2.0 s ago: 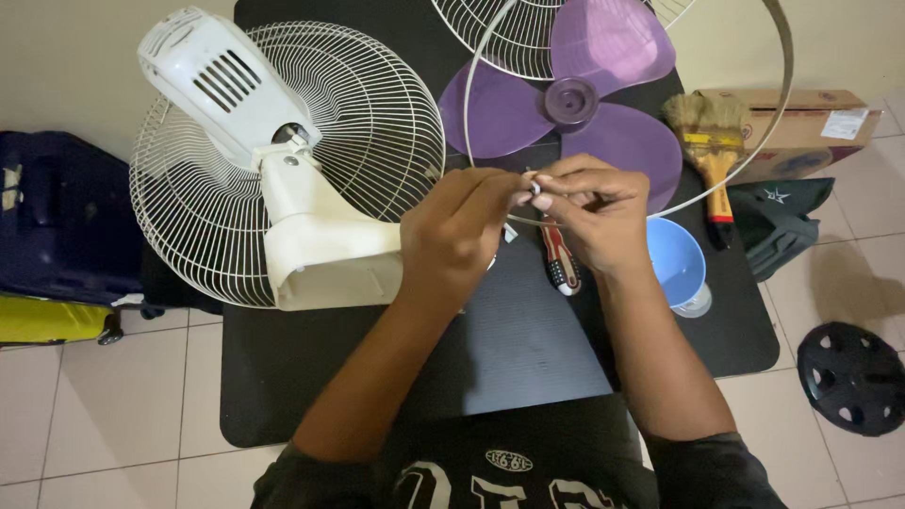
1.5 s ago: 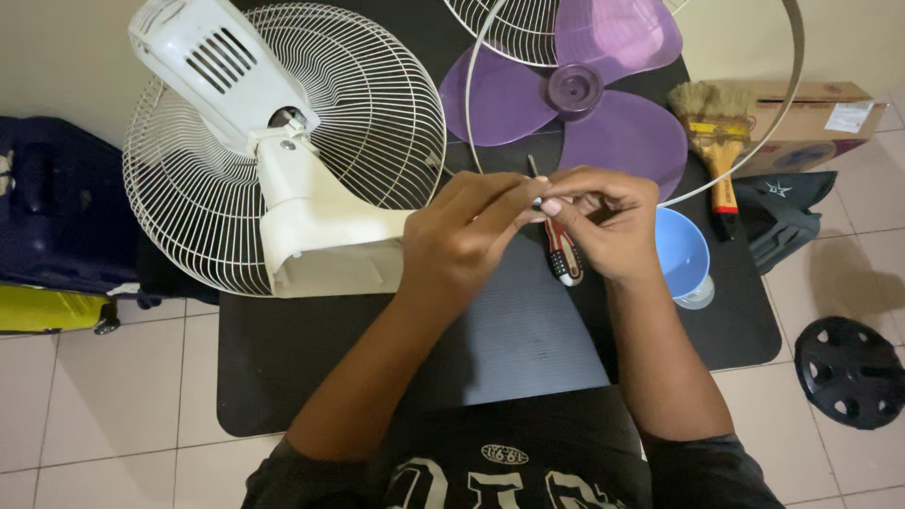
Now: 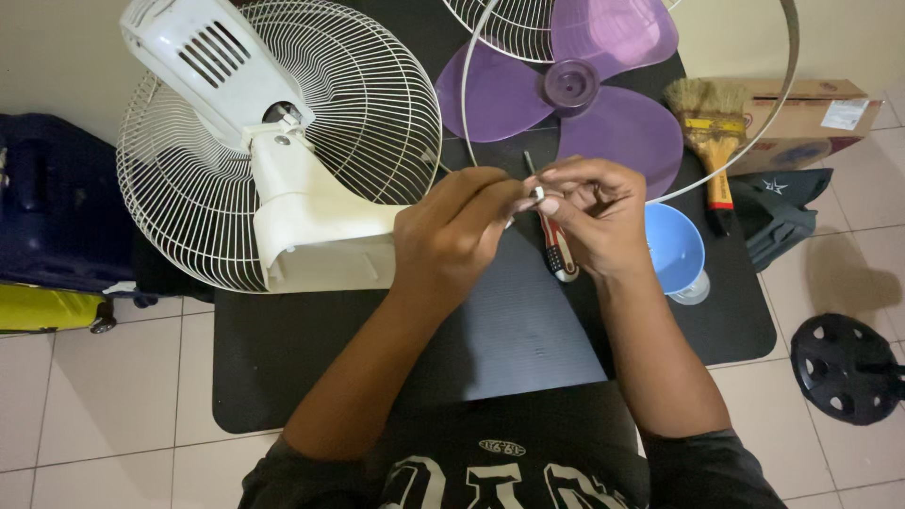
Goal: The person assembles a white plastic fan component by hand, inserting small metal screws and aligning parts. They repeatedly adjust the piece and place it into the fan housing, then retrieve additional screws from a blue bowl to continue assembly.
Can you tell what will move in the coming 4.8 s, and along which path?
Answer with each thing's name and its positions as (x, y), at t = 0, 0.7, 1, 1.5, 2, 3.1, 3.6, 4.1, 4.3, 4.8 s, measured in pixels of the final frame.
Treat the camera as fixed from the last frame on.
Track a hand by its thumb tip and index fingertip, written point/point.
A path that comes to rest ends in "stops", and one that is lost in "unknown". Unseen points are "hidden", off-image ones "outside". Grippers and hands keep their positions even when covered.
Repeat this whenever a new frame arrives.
small white plastic piece with metal stem: (539, 194) (540, 182) (535, 184) (530, 179) (532, 183) (542, 178) (544, 197) (509, 218) (496, 226) (468, 243)
metal fan switch assembly with wires: (495, 234) (495, 234) (495, 234) (495, 234) (495, 234) (495, 234) (495, 234) (495, 234) (495, 234) (441, 291)
left hand: (522, 201)/(517, 183) (520, 195)/(517, 176) (521, 193)/(518, 174) (517, 191)/(508, 172) (514, 186)/(510, 169) (517, 196)/(530, 162) (528, 203)/(528, 182) (518, 220)/(510, 206) (488, 240)/(484, 225) (439, 262)/(438, 237)
right hand: (544, 202)/(549, 181) (543, 187)/(548, 171) (544, 186)/(543, 173) (543, 190)/(544, 173) (535, 194)/(544, 168) (543, 188)/(552, 168) (534, 206)/(555, 193) (519, 224)/(529, 221) (499, 241)/(502, 232) (482, 250)/(479, 241)

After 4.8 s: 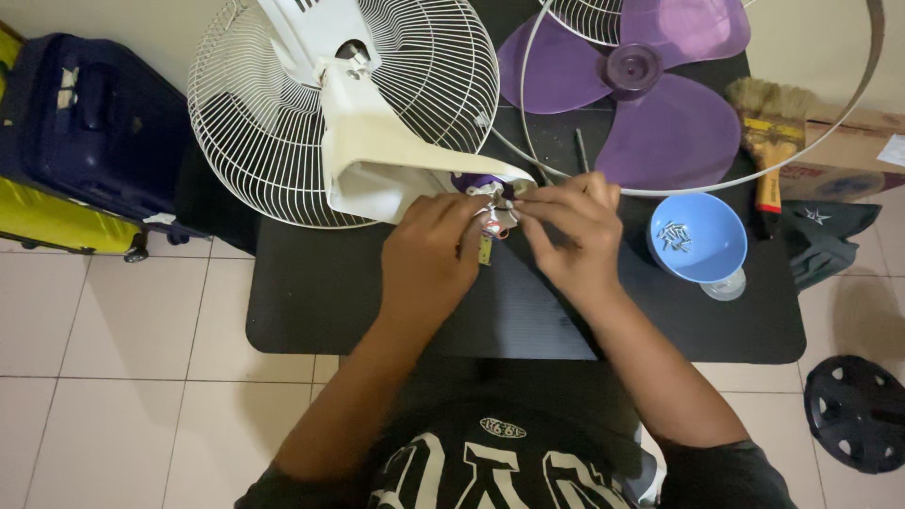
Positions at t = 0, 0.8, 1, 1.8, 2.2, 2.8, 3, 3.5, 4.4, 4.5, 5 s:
right hand: (520, 216)/(520, 205) (510, 214)/(510, 201) (511, 212)/(509, 200) (508, 212)/(510, 197) (503, 208)/(507, 190) (506, 208)/(508, 193) (508, 208)/(510, 193) (509, 215)/(508, 197) stops

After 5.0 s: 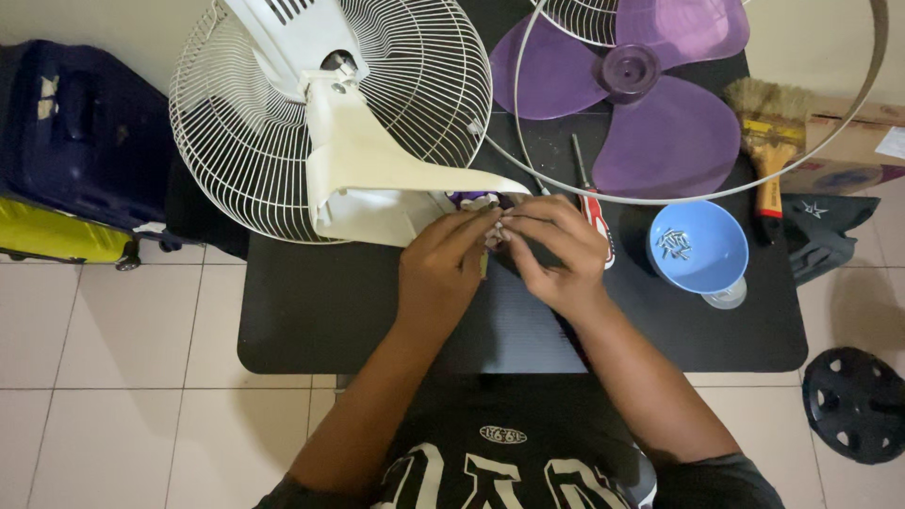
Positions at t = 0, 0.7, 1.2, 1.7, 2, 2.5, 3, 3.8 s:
metal fan switch assembly with wires: (492, 238) (493, 243) (486, 233) (491, 230) (492, 225) (493, 222) (493, 215) (493, 205)
left hand: (482, 231)/(493, 207) (490, 236)/(497, 213) (473, 224)/(475, 206) (478, 228)/(484, 188) (481, 231)/(486, 196) (483, 222)/(487, 190) (483, 207)/(482, 190) (479, 207)/(482, 183)
right hand: (507, 232)/(509, 218) (503, 237)/(515, 226) (498, 229)/(506, 210) (497, 231)/(499, 208) (498, 229)/(498, 206) (499, 221)/(499, 200) stops

